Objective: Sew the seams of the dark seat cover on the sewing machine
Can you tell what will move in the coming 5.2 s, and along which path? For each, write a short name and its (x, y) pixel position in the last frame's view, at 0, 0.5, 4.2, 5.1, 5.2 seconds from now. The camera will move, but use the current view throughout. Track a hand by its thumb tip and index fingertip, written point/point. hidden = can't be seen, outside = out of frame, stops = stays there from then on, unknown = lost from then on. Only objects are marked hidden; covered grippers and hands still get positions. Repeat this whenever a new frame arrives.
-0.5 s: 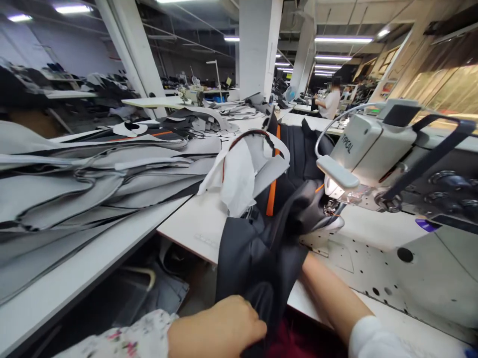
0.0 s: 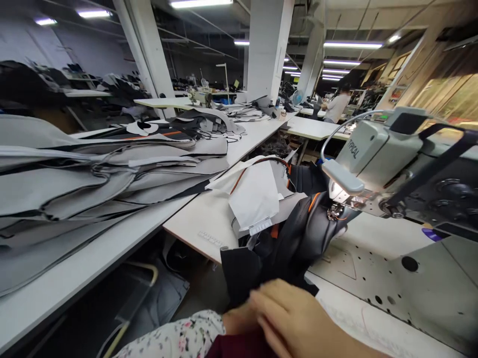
dark seat cover with orange stripe: (276, 234) (281, 230) (300, 235) (300, 229) (300, 229)
right hand: (261, 316)/(246, 305) (248, 258)/(255, 262) unknown

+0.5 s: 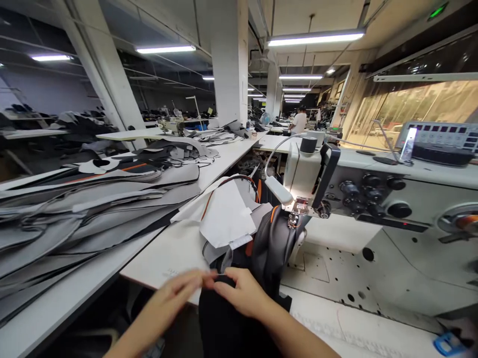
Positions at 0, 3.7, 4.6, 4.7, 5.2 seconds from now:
dark seat cover with orange stripe: (250, 249) (266, 250) (266, 244) (266, 244) (264, 234)
left hand: (209, 290)/(216, 283) (278, 298)/(289, 283) (281, 275)/(290, 264) (282, 273)/(291, 261) (280, 254)/(290, 249)

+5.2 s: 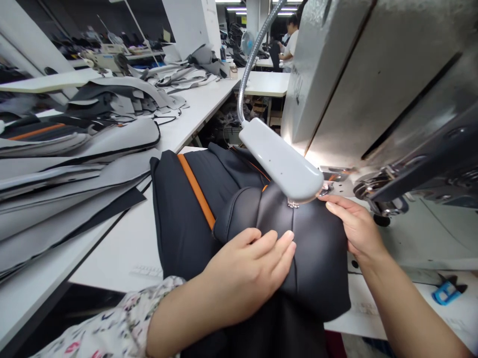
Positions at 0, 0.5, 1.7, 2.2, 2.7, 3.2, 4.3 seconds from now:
dark seat cover with orange stripe: (252, 221) (249, 222) (247, 221) (233, 254) (239, 252) (240, 250) (250, 246)
left hand: (279, 264)/(293, 246) (277, 233)/(293, 225) (262, 335)/(275, 346) (257, 244)/(285, 239) (216, 259)/(275, 250) (260, 266)/(282, 253) (275, 256)/(272, 262)
right hand: (323, 204)/(321, 198) (324, 197)/(322, 193) (328, 211)/(323, 216) (273, 312)/(260, 256) (287, 301)/(252, 258) (274, 289)/(259, 259) (331, 233)/(305, 222)

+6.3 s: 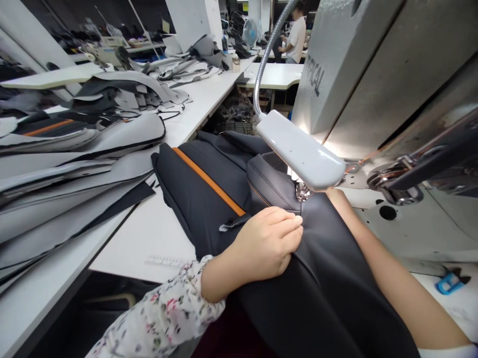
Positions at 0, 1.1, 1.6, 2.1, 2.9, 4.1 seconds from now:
dark seat cover with orange stripe: (265, 224) (269, 222) (267, 223) (264, 228) (262, 235) (255, 213)
left hand: (289, 241)/(304, 234) (286, 222)/(305, 229) (282, 210)/(302, 219) (275, 219)/(301, 220) (284, 287)/(307, 283) (266, 243)/(297, 233)

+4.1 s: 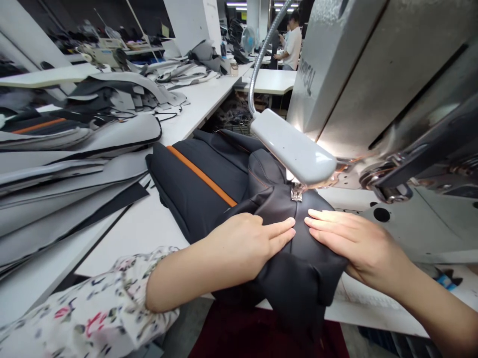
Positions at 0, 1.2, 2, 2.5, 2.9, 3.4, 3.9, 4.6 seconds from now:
dark seat cover with orange stripe: (250, 214) (240, 210) (239, 211) (242, 205) stops
left hand: (261, 244)/(293, 234) (278, 224)/(291, 224) (290, 239)/(290, 233) (286, 251)/(293, 238) (283, 239)/(282, 238) (287, 231)/(282, 231) (295, 231)/(289, 231) (307, 219)/(300, 223)
right hand: (339, 242)/(308, 236) (322, 271)/(305, 260) (296, 284)/(291, 262) (314, 278)/(293, 255) (316, 272)/(291, 249) (321, 265)/(297, 239) (326, 261)/(303, 238) (342, 246)/(323, 224)

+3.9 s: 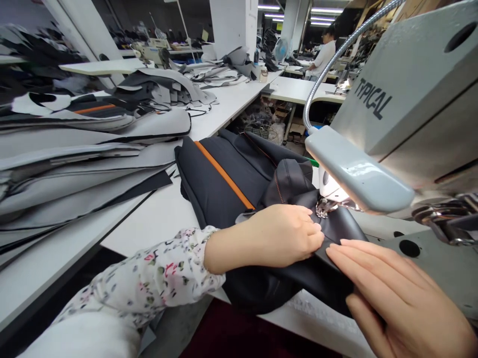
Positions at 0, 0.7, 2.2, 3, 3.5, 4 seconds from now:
dark seat cover with orange stripe: (265, 209) (264, 212) (244, 265) (245, 277) (241, 278) (239, 275)
left hand: (319, 249)/(310, 247) (333, 239)/(324, 241) (314, 235)/(323, 237) (322, 242)/(326, 237) (323, 238)/(330, 231) (324, 234)/(335, 225)
right hand: (352, 288)/(329, 258) (372, 276)/(353, 248) (345, 253)/(325, 230) (351, 241)/(329, 221) (351, 235)/(328, 215) (354, 225)/(328, 209)

